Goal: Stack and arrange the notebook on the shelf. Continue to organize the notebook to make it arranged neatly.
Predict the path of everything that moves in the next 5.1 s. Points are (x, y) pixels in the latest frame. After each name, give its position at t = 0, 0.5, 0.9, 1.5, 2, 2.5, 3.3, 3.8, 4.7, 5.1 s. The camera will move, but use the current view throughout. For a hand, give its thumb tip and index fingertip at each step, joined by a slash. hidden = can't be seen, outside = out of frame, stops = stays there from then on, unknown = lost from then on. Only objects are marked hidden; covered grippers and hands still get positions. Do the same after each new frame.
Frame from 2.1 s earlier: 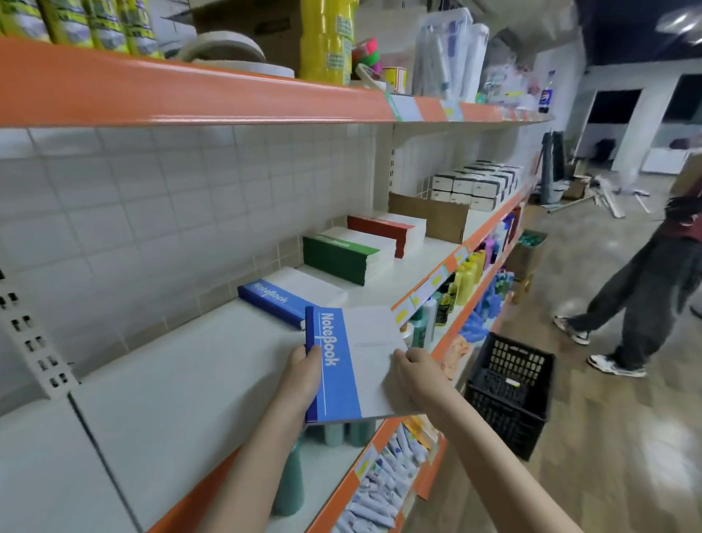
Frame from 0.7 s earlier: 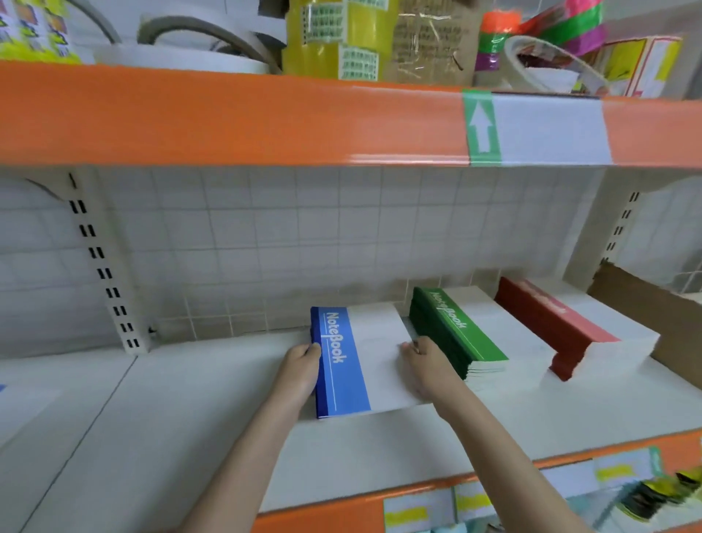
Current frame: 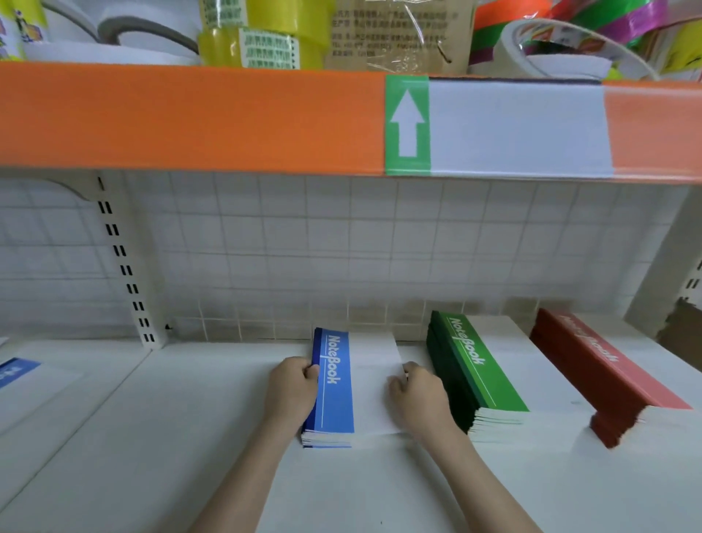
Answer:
bunch of blue and white notebooks: (356, 380) (354, 385) (355, 386) (358, 385) (362, 382) (380, 354) stops
left hand: (309, 363)/(305, 383) (306, 363)/(298, 387) (306, 371)/(304, 393) (308, 367)/(308, 396) (312, 369)/(305, 395) (162, 382)/(166, 380) outside outside outside outside
right hand: (397, 374)/(400, 382) (393, 376)/(398, 387) (380, 376)/(393, 367) (377, 381)/(387, 380) (377, 380)/(402, 353) (271, 377)/(284, 348) outside outside outside outside

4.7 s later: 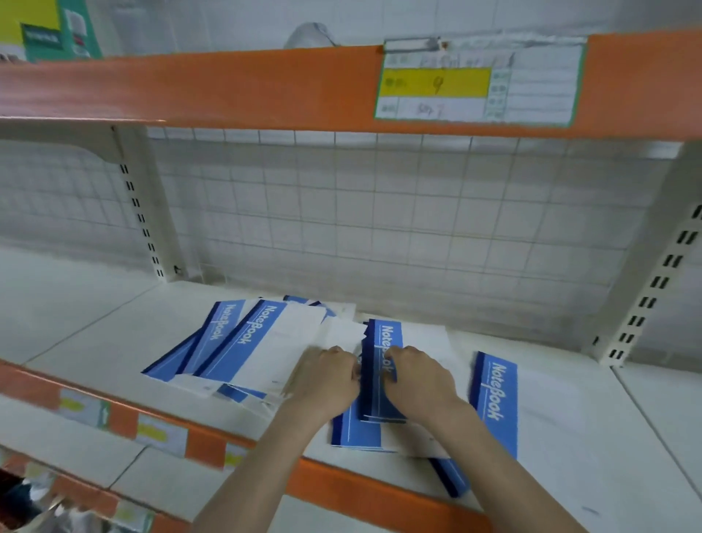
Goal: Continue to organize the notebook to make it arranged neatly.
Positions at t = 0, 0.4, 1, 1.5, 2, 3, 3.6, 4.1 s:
bunch of blue and white notebooks: (412, 370) (418, 374) (426, 376) (420, 369) (417, 365) (416, 377) (421, 379) (414, 380)
left hand: (352, 365)/(356, 373) (352, 357)/(348, 369) (362, 347)/(351, 356) (392, 353)/(385, 333) (393, 354)/(391, 334) (386, 356)/(391, 340) (390, 360)/(395, 342) (384, 344)/(395, 356)
right hand: (389, 366)/(388, 363) (358, 365)/(386, 350) (380, 351)/(394, 328) (402, 333)/(395, 334) (415, 344)/(406, 328) (484, 383)/(482, 366) (499, 354)/(493, 339) (400, 328)/(407, 309)

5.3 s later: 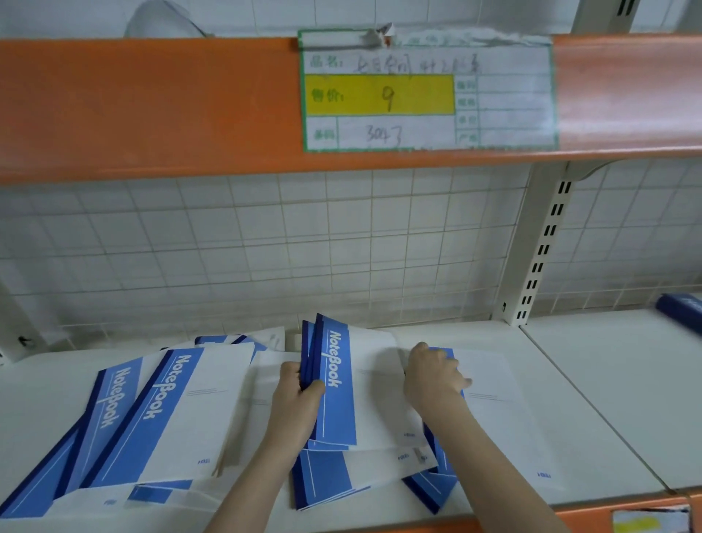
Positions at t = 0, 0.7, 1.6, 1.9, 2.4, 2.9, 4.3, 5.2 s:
bunch of blue and white notebooks: (362, 387) (359, 379) (339, 327) (330, 347) (332, 350) (434, 412) outside outside
left hand: (320, 380)/(316, 374) (336, 385)/(326, 362) (301, 354)/(293, 320) (326, 331)/(309, 325) (335, 352)/(323, 338) (392, 364)/(394, 374) outside outside
right hand: (424, 391)/(425, 363) (369, 326)/(371, 296) (370, 308)/(378, 322) (366, 308)/(358, 314) (382, 334)/(379, 361) (495, 396)/(489, 425) outside outside

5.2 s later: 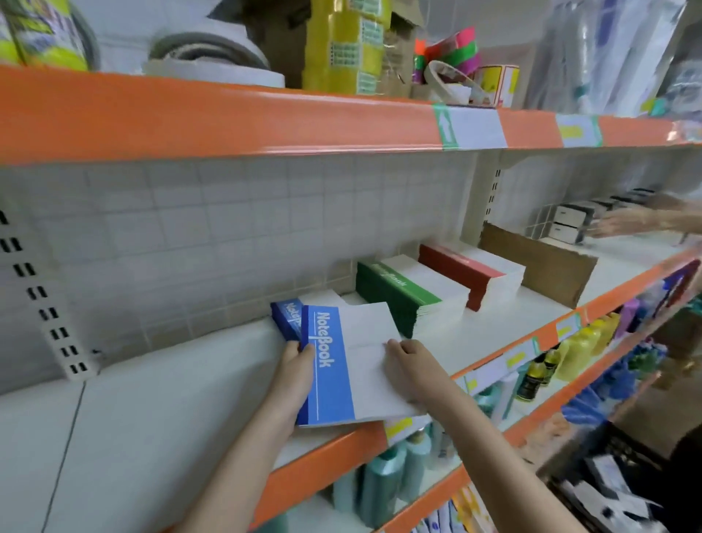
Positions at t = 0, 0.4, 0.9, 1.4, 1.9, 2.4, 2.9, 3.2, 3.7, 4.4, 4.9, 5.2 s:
bunch of blue and white notebooks: (356, 364) (336, 337) (334, 321) (329, 323) (329, 324) (330, 323) (333, 318) (333, 318) hidden hidden hidden hidden
left hand: (312, 340)/(318, 344) (283, 341)/(295, 350) (286, 332)/(289, 342) (282, 333)/(285, 349) (287, 337)/(303, 329) (288, 335)/(303, 324) (259, 340)/(249, 329) (136, 419)/(111, 404) outside unknown
right hand: (390, 338)/(400, 360) (356, 313)/(374, 325) (347, 306)/(349, 311) (349, 310)/(350, 311) (342, 311)/(342, 299) (337, 320)/(340, 302) (307, 312)/(309, 289) (205, 390)/(203, 348) outside unknown

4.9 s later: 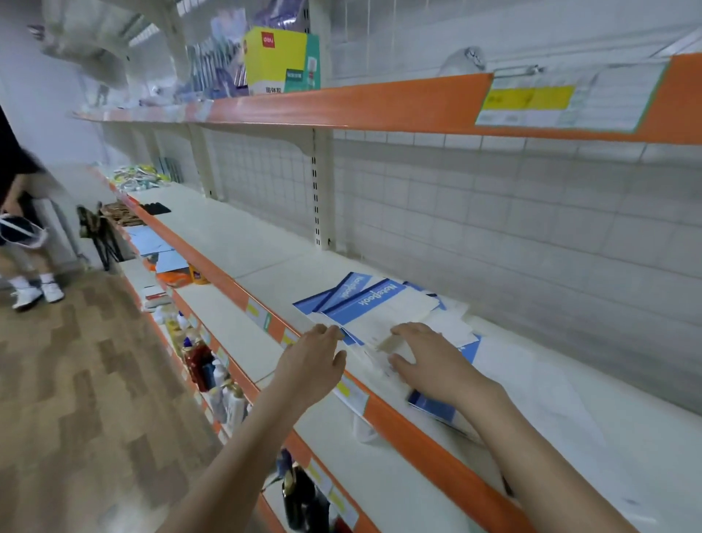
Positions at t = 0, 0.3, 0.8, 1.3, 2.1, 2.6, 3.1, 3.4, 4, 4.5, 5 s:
bunch of blue and white notebooks: (382, 311) (382, 311) (382, 311) (396, 320) (424, 334) (417, 338) (419, 342) (423, 342) (415, 336) (418, 314) (409, 286)
left hand: (343, 344)/(344, 327) (364, 322)/(366, 310) (372, 298)/(367, 291) (393, 301)/(382, 282) (410, 292)/(420, 289) (402, 295)/(414, 294) (387, 275)/(394, 271) (403, 304)/(404, 295) (406, 313)/(415, 300) (389, 285)/(394, 280) (393, 259)/(393, 253)
right hand: (388, 349)/(388, 323) (400, 332)/(403, 312) (395, 305)/(400, 289) (410, 294)/(411, 282) (422, 289)/(423, 292) (409, 287)/(406, 288) (413, 287)/(414, 297) (421, 282)/(423, 296) (419, 286)/(417, 295) (450, 292)/(469, 298) (430, 271)/(444, 261)

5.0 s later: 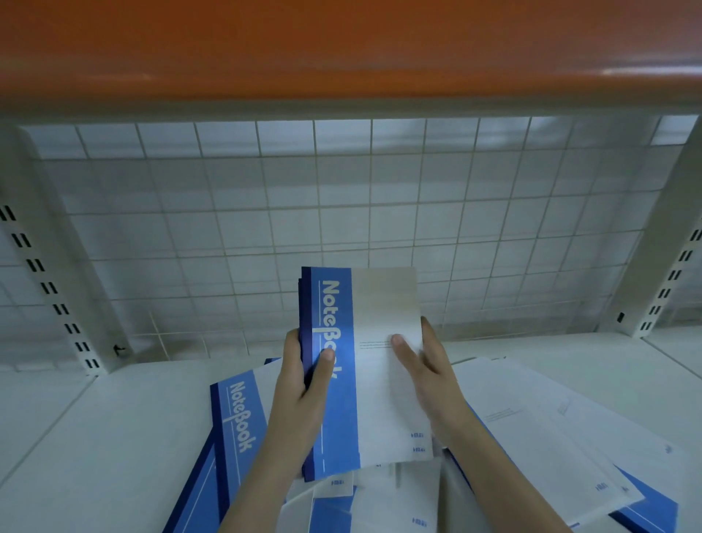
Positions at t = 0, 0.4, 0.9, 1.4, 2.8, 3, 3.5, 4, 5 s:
bunch of blue and white notebooks: (364, 368) (358, 345) (353, 370) (340, 396) (338, 355) (344, 357) (547, 412) outside outside
left hand: (333, 345)/(333, 337) (342, 340)/(335, 332) (330, 352)/(326, 349) (244, 404)/(213, 384) (310, 363)/(309, 348) (318, 372)/(317, 361) (481, 372)/(489, 391) outside outside
right hand: (389, 335)/(388, 310) (378, 339)/(373, 325) (381, 346)/(370, 344) (363, 366)/(359, 389) (370, 354)/(366, 358) (386, 359)/(393, 382) (611, 410)/(622, 445) outside unknown

